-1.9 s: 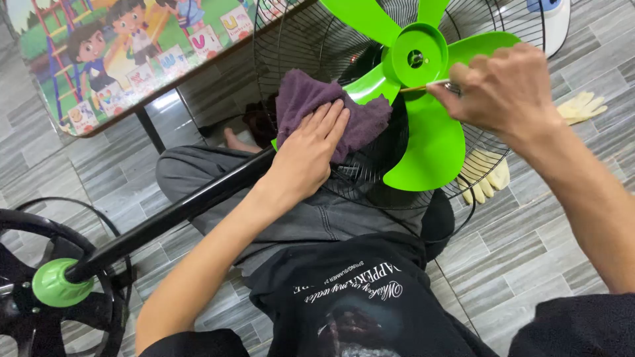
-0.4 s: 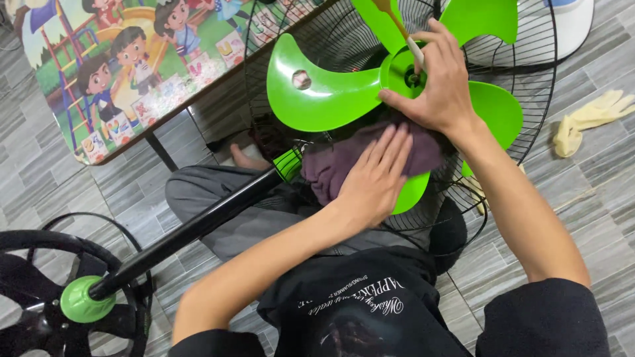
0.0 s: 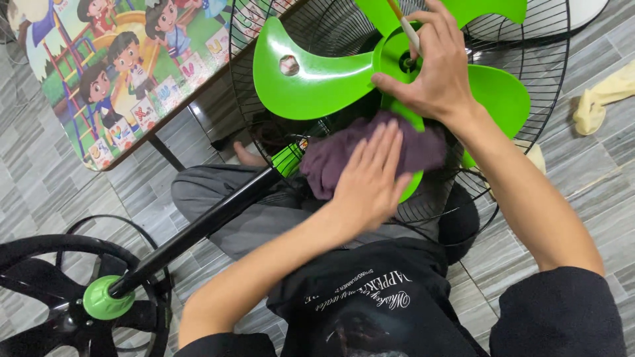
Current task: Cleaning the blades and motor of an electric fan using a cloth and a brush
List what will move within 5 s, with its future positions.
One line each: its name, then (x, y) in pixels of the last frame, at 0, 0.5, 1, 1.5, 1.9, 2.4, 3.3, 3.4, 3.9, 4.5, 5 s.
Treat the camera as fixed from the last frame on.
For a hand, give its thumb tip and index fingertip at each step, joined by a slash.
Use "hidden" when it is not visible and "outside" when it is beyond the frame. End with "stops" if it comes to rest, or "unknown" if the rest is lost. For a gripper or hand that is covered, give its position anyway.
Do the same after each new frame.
purple cloth: (352, 149) (342, 163) (346, 148) (328, 161) (314, 116) (302, 137) (291, 136) (296, 129) (296, 151) (268, 129) (272, 132)
white and yellow toothbrush: (407, 28) (417, 26) (421, 26) (422, 39) (431, 32) (433, 33) (428, 30) (427, 33) (429, 33) (432, 27) (431, 28)
left hand: (409, 177)/(397, 132) (371, 227)/(374, 188) (414, 196)/(405, 137) (365, 239)/(351, 186) (366, 171)/(327, 121) (310, 190)/(314, 176) (333, 173)/(301, 140) (314, 156)/(283, 126) (330, 185)/(301, 156) (328, 132)/(295, 105) (335, 142)/(299, 113)
right hand: (374, 76)/(414, 58) (409, 47)/(419, 53) (414, 45)/(419, 32) (394, 50)/(419, 59) (379, 69)/(426, 66) (382, 69)/(428, 55) (374, 64)/(420, 65) (374, 66)/(423, 59) (377, 66)/(427, 52) (377, 63)/(421, 67) (378, 67)/(420, 69)

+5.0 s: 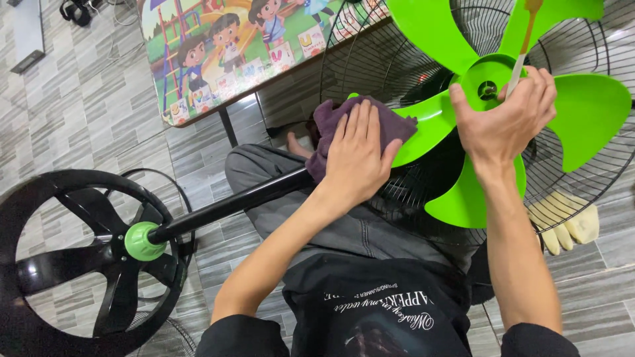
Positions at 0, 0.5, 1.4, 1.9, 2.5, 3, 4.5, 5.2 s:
purple cloth: (342, 119) (345, 121) (353, 136) (341, 126) (341, 138) (345, 138) (370, 163) (376, 158)
white and yellow toothbrush: (521, 58) (521, 61) (522, 63) (523, 63) (519, 65) (520, 64) (514, 69) (523, 72)
left hand: (398, 142)/(372, 107) (399, 147)/(374, 112) (397, 177)/(379, 140) (408, 151)/(363, 111) (410, 167)/(360, 130) (410, 180)/(360, 139) (358, 176)/(365, 141) (436, 178)/(449, 163)
right hand: (456, 84)/(499, 94) (458, 87)/(501, 90) (461, 90)/(498, 98) (459, 83)/(499, 95) (459, 90)/(512, 67) (458, 91)/(510, 69) (454, 89)/(499, 83) (507, 89)/(519, 72)

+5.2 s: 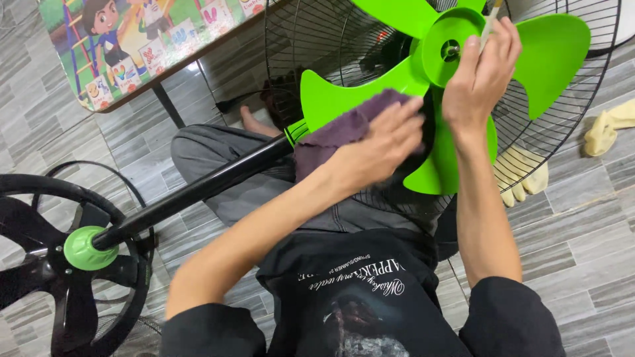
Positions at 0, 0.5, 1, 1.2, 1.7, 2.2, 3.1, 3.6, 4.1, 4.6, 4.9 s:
purple cloth: (342, 131) (234, 199) (354, 154) (409, 123) (376, 110) (381, 113) (391, 92) (359, 89) (334, 91) (446, 110) (455, 126)
white and yellow toothbrush: (490, 22) outside (453, 150) (501, 103) (321, 65) (315, 70) (421, 57) (364, 54) (327, 77) (568, 80) (587, 115)
green five-blade fan propeller: (451, 50) (454, 41) (344, 59) (344, 59) (413, 29) (415, 29) (422, 25) (431, 26) (438, 31) (446, 20) (426, 25)
left hand: (406, 146)/(418, 129) (182, 186)/(201, 180) (334, 162)/(324, 123) (328, 106)/(311, 56) (305, 64)/(296, 77) (307, 61)/(301, 72) (303, 59)/(297, 79) (304, 65)/(299, 81) (305, 69)/(297, 84) (307, 72)/(303, 56) (383, 155)/(379, 132)
right hand: (475, 42)/(486, 21) (491, 35)/(494, 0) (391, 230)/(418, 173) (420, 88)/(453, 121) (314, 104)/(306, 90) (315, 107)/(313, 100) (388, 90)/(405, 97) (351, 101)/(360, 98) (331, 105)/(342, 106) (486, 93)/(499, 120) (491, 138)/(522, 175)

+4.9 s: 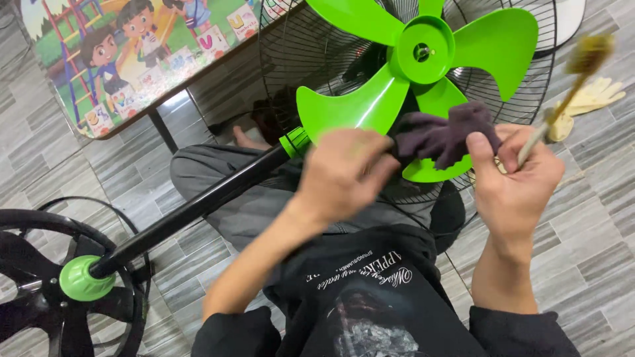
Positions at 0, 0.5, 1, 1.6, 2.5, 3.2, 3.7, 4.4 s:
purple cloth: (446, 134) (420, 71) (406, 70) (423, 116) (409, 147) hidden hidden hidden
white and yellow toothbrush: (551, 117) (377, 45) (378, 47) (496, 100) (433, 110) (442, 89) (438, 99) (440, 152)
green five-blade fan propeller: (422, 52) (437, 51) (427, 42) (434, 55) (429, 94) (423, 63) (418, 46) (422, 52)
left hand: (391, 161)/(387, 141) (376, 139)/(383, 108) (375, 142)/(382, 108) (385, 141)/(392, 106) (388, 155)/(401, 118) (390, 154)/(401, 117) (386, 170)/(386, 114) (368, 188)/(382, 116)
right hand: (478, 142)/(508, 170) (384, 83)/(392, 54) (375, 90)/(385, 81) (440, 115)/(452, 117) (444, 89)/(423, 92) (428, 96)/(436, 70) (432, 112)/(419, 125) (433, 175)/(418, 184)

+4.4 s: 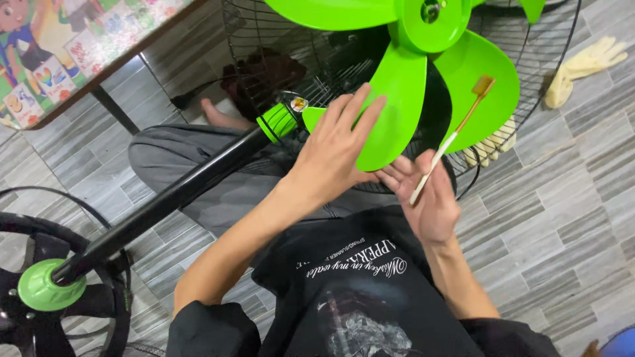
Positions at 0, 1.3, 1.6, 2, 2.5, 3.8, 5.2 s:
purple cloth: hidden (436, 158) (404, 104) (398, 128) (419, 94) (377, 138) (420, 156)
white and yellow toothbrush: (451, 139) (595, 182) (409, 107) (417, 128) hidden (430, 141) (465, 112)
green five-blade fan propeller: (432, 14) (424, 18) (422, 17) (426, 13) (424, 16) (421, 13) (445, 7)
left hand: (367, 177)/(383, 97) (367, 178)/(378, 96) (365, 170)/(363, 87) (368, 165)/(364, 86) (342, 151)/(329, 113) (348, 160)/(347, 122) (368, 171)/(382, 138)
right hand: (443, 166)/(426, 176) (495, 178)/(537, 194) (405, 125)/(411, 110) (413, 127)/(425, 146) (431, 59)/(450, 37) (395, 157)/(424, 180) (458, 127)/(444, 151)

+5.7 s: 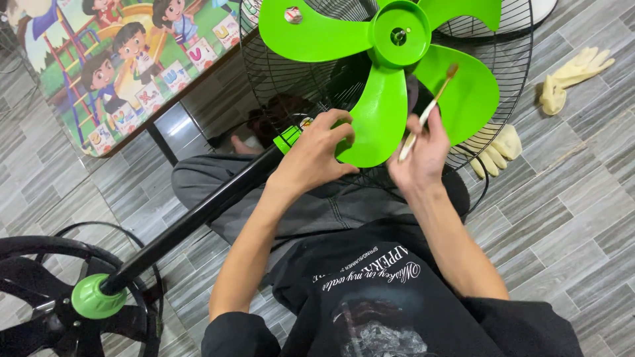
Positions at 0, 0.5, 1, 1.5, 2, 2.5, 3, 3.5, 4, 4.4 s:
purple cloth: (412, 94) (420, 92) (412, 135) (356, 121) (353, 117) (347, 128) (335, 132) (332, 131) (322, 132) (335, 167)
white and yellow toothbrush: (428, 111) (451, 69) (453, 114) (409, 53) (406, 50) (426, 51) (382, 83) (377, 86) (360, 113) (371, 37)
green five-blade fan propeller: (399, 36) (401, 38) (397, 38) (389, 36) (388, 38) (383, 40) (376, 36) (378, 32) (366, 36) (396, 25)
left hand: (354, 173)/(347, 145) (356, 176)/(349, 146) (384, 135)/(399, 118) (335, 107)/(335, 103) (334, 103)/(333, 100) (328, 118)/(326, 111) (320, 122)/(319, 114) (315, 127)/(316, 114) (298, 118)/(309, 117) (343, 169)/(322, 159)
right hand: (435, 106)/(423, 128) (426, 90)/(428, 104) (449, 132)/(441, 152) (420, 41)/(458, 42) (419, 43)/(467, 45) (444, 57)/(477, 84) (395, 97)/(420, 114) (387, 94)/(421, 122) (364, 120)/(398, 142) (381, 87)/(383, 66)

